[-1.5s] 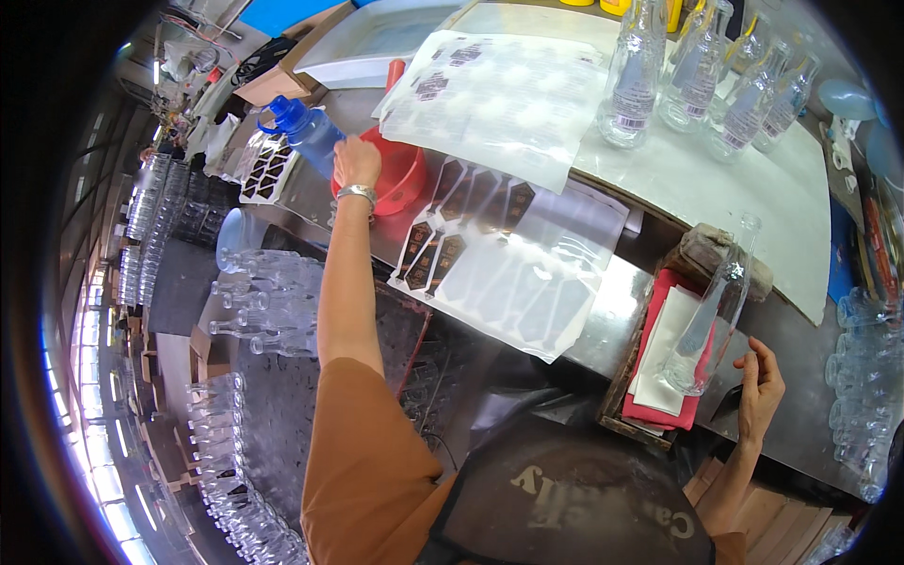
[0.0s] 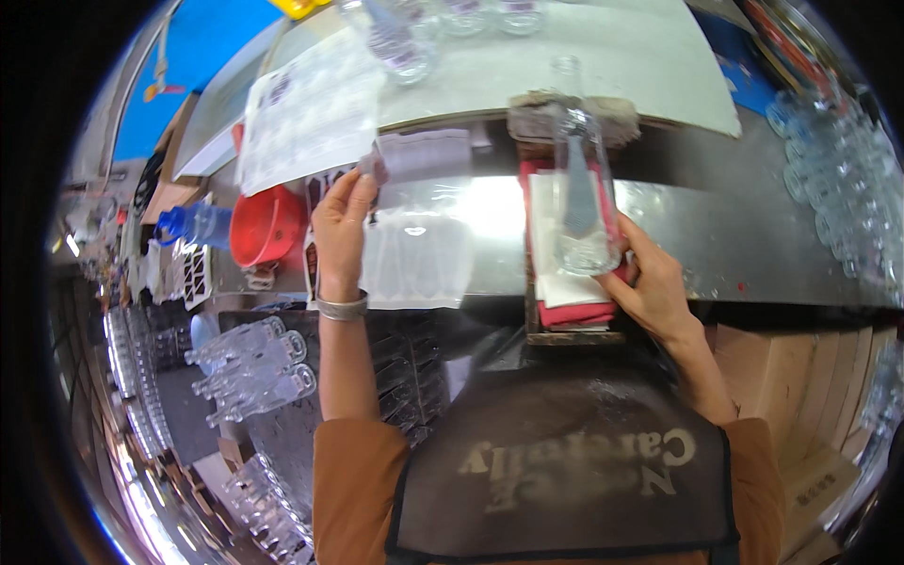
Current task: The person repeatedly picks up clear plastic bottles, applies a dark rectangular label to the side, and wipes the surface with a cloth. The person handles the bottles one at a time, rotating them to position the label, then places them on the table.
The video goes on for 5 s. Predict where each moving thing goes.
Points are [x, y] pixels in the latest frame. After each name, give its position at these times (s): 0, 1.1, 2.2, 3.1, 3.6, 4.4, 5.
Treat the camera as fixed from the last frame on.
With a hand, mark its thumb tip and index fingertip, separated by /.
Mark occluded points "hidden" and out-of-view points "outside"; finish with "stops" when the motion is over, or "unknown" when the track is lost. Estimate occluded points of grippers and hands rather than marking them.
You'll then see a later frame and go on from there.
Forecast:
black scraper card: hidden [632, 277] [634, 181] [577, 116] [564, 230] [631, 138] hidden
transparent barcode label: [373, 167] [573, 186] [579, 194] [597, 191] [579, 168] [577, 201] [594, 192]
left hand: [367, 181]/[369, 167] [583, 213]/[581, 158] [581, 218]/[590, 166] [600, 270]/[520, 172] [590, 272]/[522, 180] [576, 276]/[543, 186] [593, 272]/[524, 183]
right hand: [606, 275]/[617, 211] [597, 203]/[598, 170] [637, 182]/[636, 154] [583, 119]/[585, 107] [591, 230]/[586, 215] [632, 155]/[627, 122] [571, 265]/[568, 252]

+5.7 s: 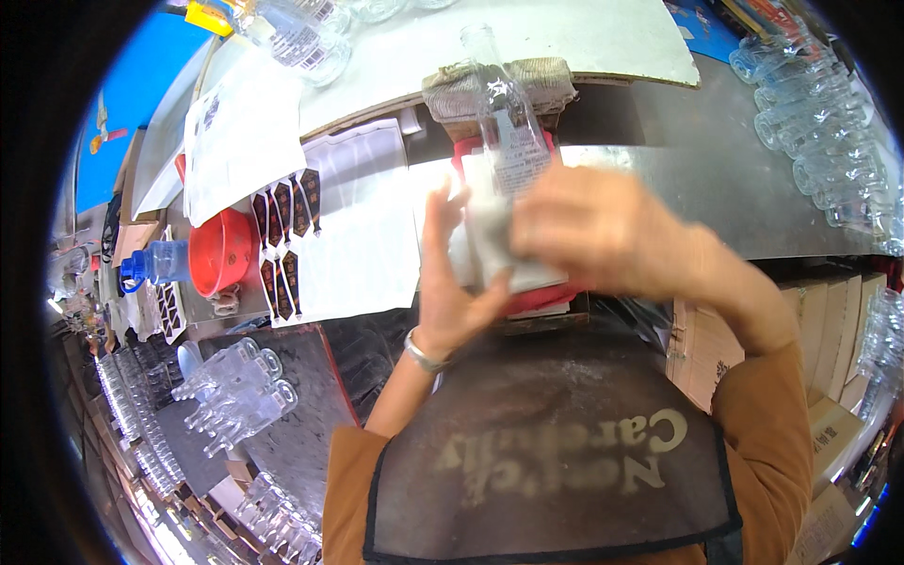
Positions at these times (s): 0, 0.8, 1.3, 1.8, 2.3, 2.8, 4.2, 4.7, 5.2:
clear bottle: [510, 145] [523, 172] outside outside stops
clear bottle: hidden hidden hidden hidden hidden [748, 175] [491, 172] [503, 166] [513, 182]
pair of clear bottles: hidden hidden hidden hidden [802, 109] [736, 188] [694, 149] [680, 129] [680, 130]
black scraper card: hidden hidden outside outside outside [804, 232] [774, 183] [751, 187] [748, 180]
transparent barcode label: [517, 155] [533, 202] outside outside outside outside outside outside hidden
left hand: [505, 263]/[427, 179] [536, 166]/[483, 116] [494, 204]/[451, 138] [454, 190]/[429, 139] [463, 175]/[440, 124] [645, 227]/[645, 107] [508, 199]/[473, 156] [509, 191]/[465, 139] [534, 275]/[473, 174]
right hand: [548, 201]/[537, 188] [594, 34]/[563, 29] unknown

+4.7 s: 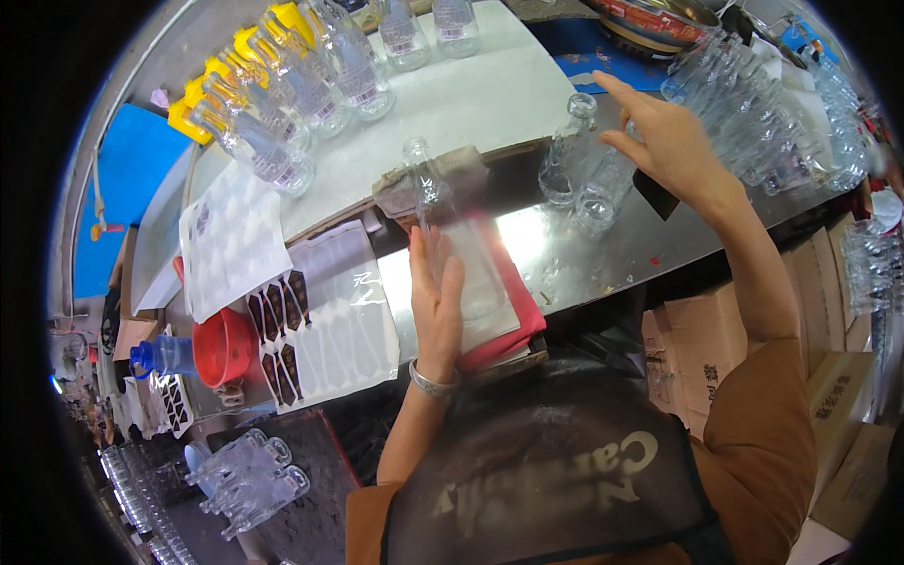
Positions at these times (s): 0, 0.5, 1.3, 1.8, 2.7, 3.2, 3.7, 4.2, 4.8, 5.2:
black scraper card: [655, 194] [644, 188] [598, 272] [574, 312] [589, 289] [580, 293] [522, 260] [506, 256] [504, 259] [550, 321]
dark tie-shaped label: [298, 292] [298, 292] [298, 292] [298, 292] [351, 368] [448, 247] [458, 251] stops
left hand: [456, 262]/[416, 227] [492, 328]/[424, 254] [482, 324]/[438, 261] [365, 332]/[325, 316] [366, 388]/[363, 379] [455, 281]/[464, 268] [472, 275]/[446, 221] [473, 271]/[446, 218] [468, 255]/[432, 203] [489, 300]/[424, 238]
right hand: [607, 133]/[597, 74] [585, 119]/[578, 74] [510, 278]/[496, 240] [540, 271]/[530, 239] [559, 236]/[551, 215] [552, 240]/[544, 224] [468, 186]/[460, 194] [445, 199]/[464, 199] [448, 197]/[459, 196] [493, 274]/[487, 227]

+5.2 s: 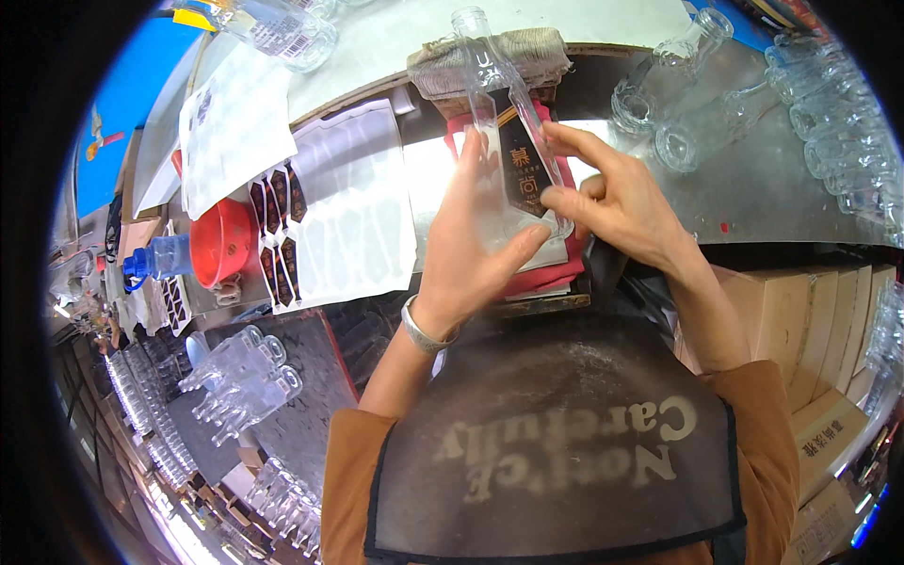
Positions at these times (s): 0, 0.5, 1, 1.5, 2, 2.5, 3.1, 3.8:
black scraper card: [605, 266] [594, 268] [593, 269] [593, 262] [611, 182] [498, 71] [575, 156] [572, 150]
left hand: [538, 224]/[468, 130] [521, 205]/[473, 136] [513, 199]/[475, 137] [514, 198]/[475, 136] [515, 199]/[476, 138] [523, 198]/[477, 138] [468, 85]/[510, 95] [504, 125]/[497, 96]
right hand: [550, 193]/[549, 132] [542, 202]/[550, 143] [546, 194]/[550, 141] [548, 188]/[547, 142] [633, 133]/[603, 139] [504, 52]/[468, 27] [508, 75]/[526, 109] [491, 76]/[551, 108]

